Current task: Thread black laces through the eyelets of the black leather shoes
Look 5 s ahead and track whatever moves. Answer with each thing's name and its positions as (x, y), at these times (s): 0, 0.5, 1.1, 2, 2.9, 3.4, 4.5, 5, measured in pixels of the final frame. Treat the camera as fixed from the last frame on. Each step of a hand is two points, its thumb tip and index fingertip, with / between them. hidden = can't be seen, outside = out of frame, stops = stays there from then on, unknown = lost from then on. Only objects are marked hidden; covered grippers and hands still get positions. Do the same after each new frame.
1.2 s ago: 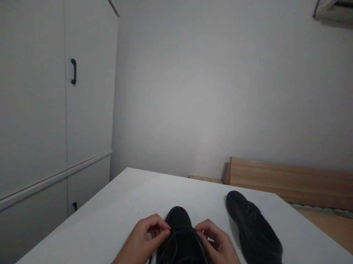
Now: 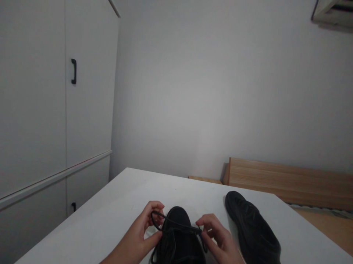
black leather shoe: (180, 240) (180, 240) (180, 240) (180, 240) (180, 240) outside (185, 250) outside
black shoelace: (179, 226) (182, 218) (181, 223) (186, 209) (165, 210) (132, 221) (91, 225) (91, 225)
left hand: (164, 231)/(164, 211) (170, 229)/(164, 231) (165, 213)/(158, 219) (158, 203)/(153, 220) (153, 198)/(155, 207) (146, 192)/(141, 205) outside/(183, 237) outside/(179, 232)
right hand: (202, 227)/(198, 226) (207, 220)/(201, 223) (205, 222)/(205, 227) (221, 212)/(214, 218) (188, 199)/(182, 196) (158, 251)/(151, 230) outside outside

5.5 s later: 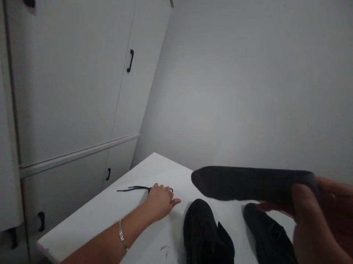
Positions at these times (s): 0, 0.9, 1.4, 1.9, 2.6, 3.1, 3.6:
black leather shoe: (207, 239) (198, 219) (194, 212) (170, 169) (169, 172) stops
black leather shoe: (270, 236) (270, 236) (270, 236) (270, 236) (272, 243) (227, 227) (205, 221)
black shoelace: (275, 232) (275, 232) (275, 232) (275, 232) (275, 232) (275, 232) (198, 212)
gray insole: (254, 184) (153, 217) (146, 226) (150, 218) (149, 223) (155, 221) (167, 201)
left hand: (180, 199)/(171, 202) (163, 196)/(167, 193) (161, 199)/(165, 197) (161, 192)/(162, 192) (170, 187)/(170, 192) (178, 191)/(180, 194) (202, 215)/(208, 213)

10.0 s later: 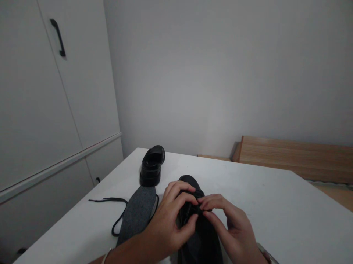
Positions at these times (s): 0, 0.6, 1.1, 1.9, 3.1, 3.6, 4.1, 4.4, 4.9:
black shoelace: (197, 209) (197, 209) (198, 210) (200, 210) (201, 212) (200, 207) (206, 209) (206, 209) (198, 201)
left hand: (189, 215)/(199, 208) (190, 214)/(199, 208) (189, 215)/(199, 210) (190, 214)/(199, 211) (191, 216)/(199, 212) (190, 215)/(195, 214) (180, 207)/(190, 215) (182, 191)/(184, 200) (188, 200)/(187, 206)
right hand: (207, 212)/(204, 215) (209, 211)/(205, 212) (210, 210)/(206, 213) (213, 209)/(208, 210) (202, 213)/(198, 210) (212, 206)/(211, 210) (246, 194)/(231, 199) (233, 182)/(225, 192) (204, 201)/(206, 207)

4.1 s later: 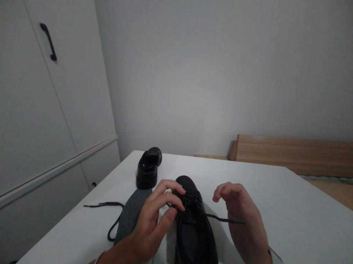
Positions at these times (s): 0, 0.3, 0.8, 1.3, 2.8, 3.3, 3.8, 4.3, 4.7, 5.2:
black shoelace: (199, 208) (199, 208) (192, 201) (193, 200) (192, 195) (193, 197) (194, 197) (192, 202) (191, 199) (192, 199)
left hand: (173, 208)/(184, 215) (177, 192)/(179, 200) (183, 201)/(182, 206) (182, 197)/(183, 196) (181, 190)/(181, 198) (183, 200)/(187, 198) (180, 188)/(184, 194) (178, 192)/(176, 211) (181, 195)/(181, 201) (180, 193)/(181, 198)
right hand: (238, 191)/(224, 197) (226, 180)/(219, 190) (199, 200)/(201, 207) (201, 197)/(200, 202) (205, 191)/(205, 197) (205, 195)/(203, 186) (216, 190)/(214, 187) (211, 191)/(206, 194) (199, 197)/(200, 202) (203, 196)/(204, 204)

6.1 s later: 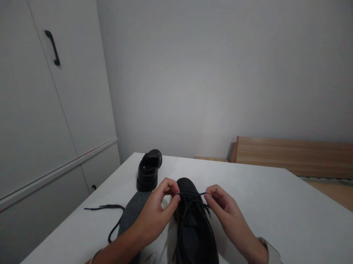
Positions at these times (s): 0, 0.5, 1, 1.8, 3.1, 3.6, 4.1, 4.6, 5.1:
black shoelace: (191, 197) (191, 197) (190, 196) (191, 205) (189, 197) (188, 194) (189, 194) stops
left hand: (179, 194)/(178, 194) (179, 197)/(182, 192) (177, 196)/(178, 188) (165, 186)/(175, 208) (177, 195)/(177, 200) (176, 196)/(175, 201) (175, 188)/(173, 195) (173, 181)/(173, 188) (164, 179)/(163, 180)
right hand: (203, 193)/(205, 199) (205, 190)/(206, 196) (203, 194)/(204, 193) (222, 206)/(209, 214) (202, 198)/(201, 200) (204, 196)/(203, 198) (207, 193)/(207, 195) (213, 184)/(210, 188) (230, 185)/(230, 184)

